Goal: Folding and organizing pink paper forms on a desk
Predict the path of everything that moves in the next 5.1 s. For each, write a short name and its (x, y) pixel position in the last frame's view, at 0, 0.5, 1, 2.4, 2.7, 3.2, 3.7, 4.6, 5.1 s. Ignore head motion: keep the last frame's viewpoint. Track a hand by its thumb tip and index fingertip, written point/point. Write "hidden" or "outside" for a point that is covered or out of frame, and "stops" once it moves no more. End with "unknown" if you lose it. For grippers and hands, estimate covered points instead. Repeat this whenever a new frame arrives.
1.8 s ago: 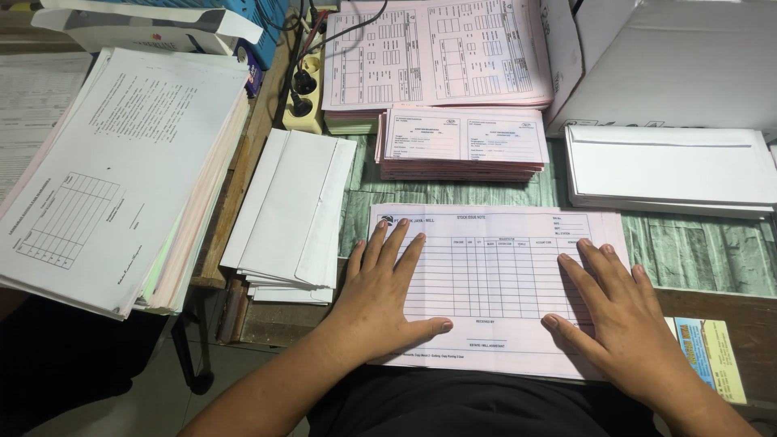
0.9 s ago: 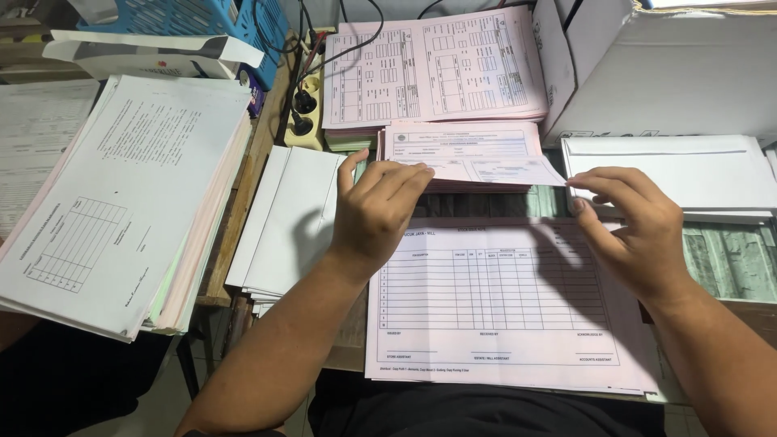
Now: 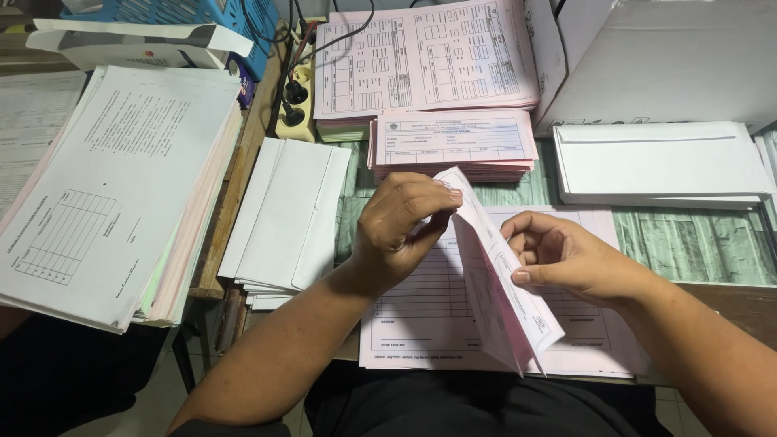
stack of unfolded pink forms: (452, 297) (452, 297) (452, 297) (452, 297) (452, 297) (452, 297) (452, 297) (499, 296) (506, 302)
pink form with four panels: (500, 269) (506, 214) (518, 161) (498, 287) (497, 286) (493, 284) (493, 284) (496, 290) (503, 296)
left hand: (451, 209)/(455, 201) (474, 219)/(489, 195) (400, 177)/(387, 186) (479, 352)/(506, 290) (477, 355)/(507, 290) (475, 355)/(505, 291) (471, 358)/(444, 246) (467, 379)/(482, 303) (464, 381)/(480, 305)
right hand: (512, 277)/(501, 244) (525, 240)/(532, 231) (672, 179)/(657, 200) (609, 288)/(628, 317) (603, 291)/(638, 308) (492, 307)/(491, 233) (512, 308)/(522, 228) (494, 236)/(503, 209) (501, 239)/(510, 216)

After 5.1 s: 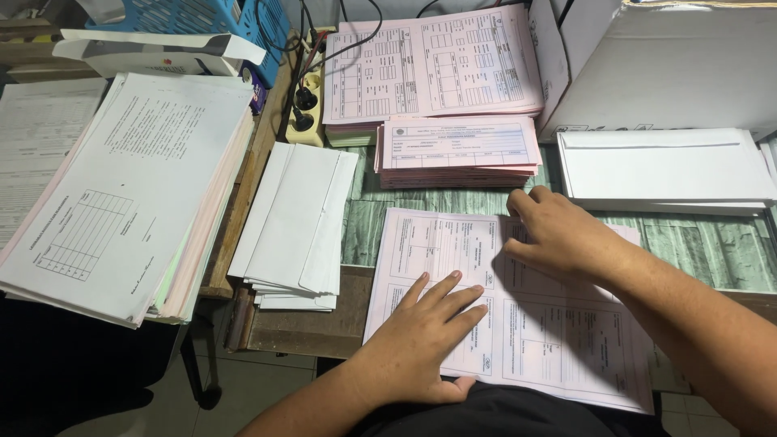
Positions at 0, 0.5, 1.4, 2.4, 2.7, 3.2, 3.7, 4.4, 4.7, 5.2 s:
stack of unfolded pink forms: (510, 306) (495, 300) (503, 241) (489, 296) (492, 294) (502, 218) (502, 267) (491, 292) (491, 292) hidden
pink form with four panels: (507, 301) (491, 297) (500, 237) (491, 291) (491, 289) (498, 214) (500, 262) (491, 291) stops
left hand: (468, 384)/(484, 309) (468, 306)/(447, 221) (374, 221)/(364, 207) (390, 269)/(365, 193) (394, 276)/(378, 196) (392, 257)/(347, 201) (382, 244)/(361, 196) (494, 308)/(483, 230) (492, 321)/(478, 243) (492, 278)/(467, 215)
right hand: (506, 244)/(515, 222) (509, 236)/(499, 225) (685, 209)/(685, 213) (603, 286)/(623, 204) (594, 282)/(602, 205) (669, 249)/(674, 222) (620, 266)/(659, 188) (510, 289)/(520, 215) (489, 304)/(501, 237) (513, 239)/(498, 211)

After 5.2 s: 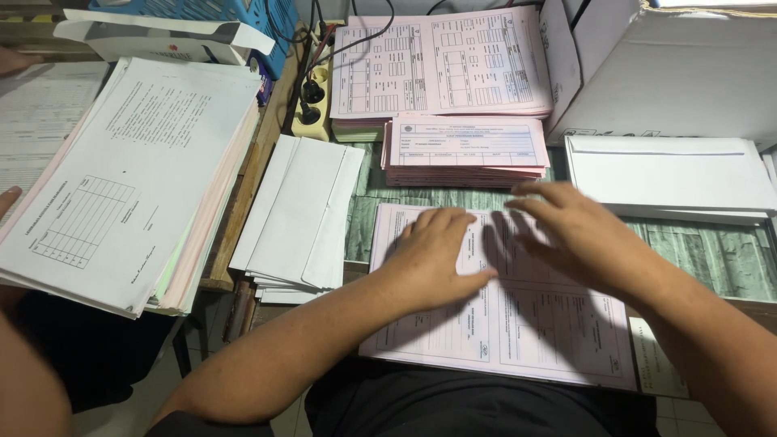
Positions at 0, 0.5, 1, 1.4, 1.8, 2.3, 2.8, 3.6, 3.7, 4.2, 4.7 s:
pink form with two voucher panels: (467, 142) (470, 143) (477, 170) (514, 195) (516, 227) (514, 203) (519, 231) (505, 295) (503, 291) stops
left hand: (497, 278)/(473, 214) (464, 201)/(451, 201) (461, 193)/(464, 186) (488, 243)/(490, 222) (489, 242)/(505, 199) (445, 212)/(482, 235) (424, 238)/(392, 156) (399, 277)/(400, 251) (397, 276)/(397, 251) (393, 278)/(393, 253) (393, 276)/(390, 254)
right hand: (519, 240)/(504, 210) (537, 180)/(531, 179) (509, 248)/(510, 203) (522, 223)/(527, 203) (568, 234)/(534, 211) (564, 209)/(536, 174) (677, 255)/(721, 181) (613, 310)/(598, 280) (611, 307)/(598, 276) stops

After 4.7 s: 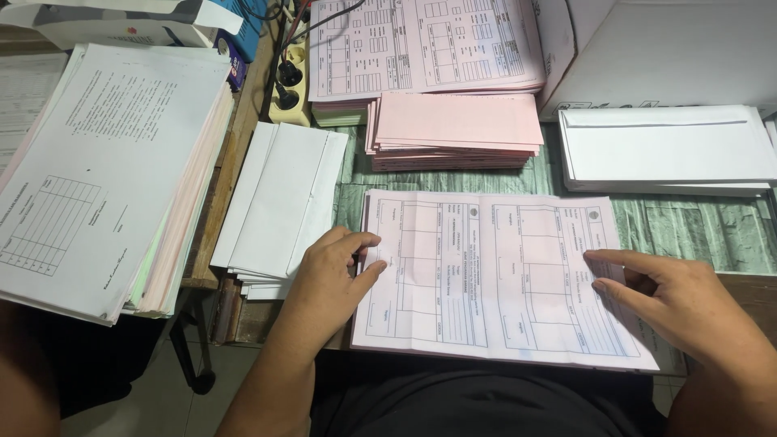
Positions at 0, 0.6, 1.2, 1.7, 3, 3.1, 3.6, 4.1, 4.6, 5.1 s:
pink form with dense grid: (458, 120) (458, 120) (458, 120) (458, 120) (458, 120) (458, 120) (459, 122) (530, 154) (552, 168) (573, 167)
left hand: (383, 265)/(380, 242) (476, 318)/(487, 261) (482, 320)/(491, 238) (465, 322)/(450, 221) (457, 283)/(393, 201) (455, 246)/(402, 178) (408, 164)/(425, 149) (449, 169)/(457, 155) (478, 191)/(481, 185) (500, 221)/(514, 201)
right hand: (602, 288)/(589, 255) (589, 279)/(588, 225) (488, 306)/(490, 226) (512, 312)/(521, 225) (534, 291)/(537, 218) (544, 274)/(543, 202) (543, 233)/(524, 221) (589, 193)/(609, 142) (555, 215)/(548, 193) (557, 226)/(545, 206)

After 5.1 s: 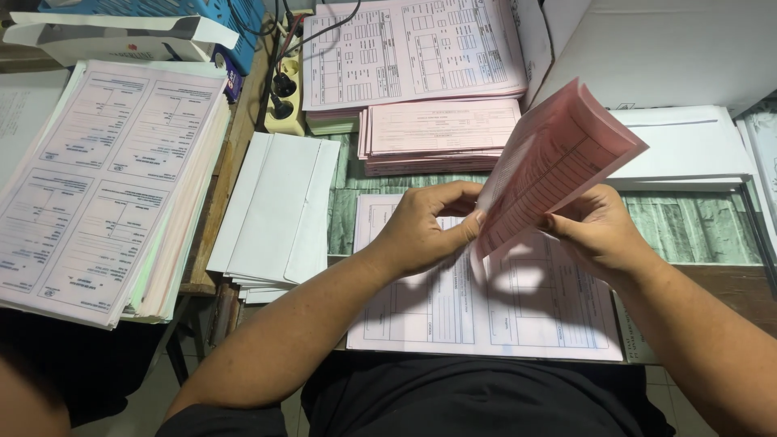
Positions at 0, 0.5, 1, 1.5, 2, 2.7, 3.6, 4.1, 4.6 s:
pink form with dense grid: (552, 164) (542, 159) (512, 251) (488, 253) (529, 167) (527, 179) (484, 275) stops
left hand: (485, 217)/(498, 198) (438, 161)/(445, 165) (476, 216)/(490, 196) (439, 153)/(444, 153) (445, 171)/(447, 147) (454, 190)/(442, 147) (398, 259)/(378, 168) (365, 254)/(425, 201) (469, 323)/(472, 261)
right hand: (541, 221)/(529, 204) (587, 211)/(566, 174) (629, 167)/(549, 203) (552, 235)/(543, 226) (616, 164)/(618, 154) (667, 149)/(673, 143) (581, 298)/(567, 205) (565, 295)/(549, 247) (538, 283)/(526, 243)

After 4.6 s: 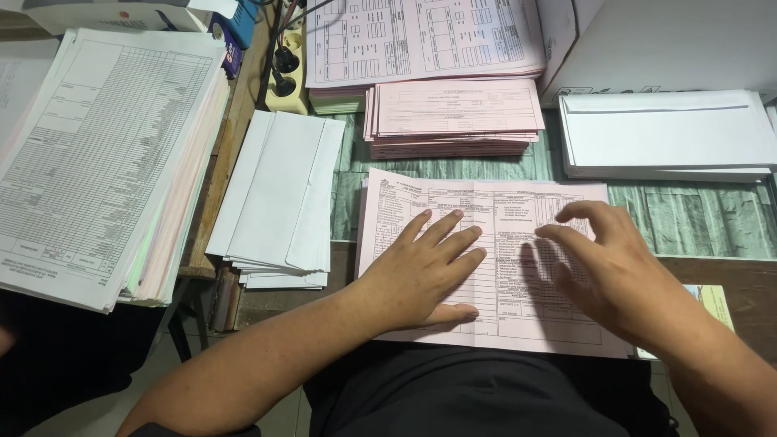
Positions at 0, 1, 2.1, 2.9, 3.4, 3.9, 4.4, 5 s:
folded pink form with faint print: (458, 107) (458, 107) (458, 107) (458, 107) (458, 107) (462, 111) (471, 114) (513, 174)
left hand: (476, 315)/(482, 251) (461, 317)/(433, 210) (487, 303)/(456, 202) (448, 305)/(413, 196) (429, 140)/(443, 115) (416, 136)/(432, 138) (428, 141)/(425, 139) (483, 197)/(475, 198)
right hand: (550, 276)/(539, 234) (509, 299)/(523, 217) (497, 273)/(515, 198) (545, 279)/(558, 199) (524, 235)/(519, 223) (529, 204)/(519, 200) (543, 192)/(530, 187) (571, 195)/(565, 143)

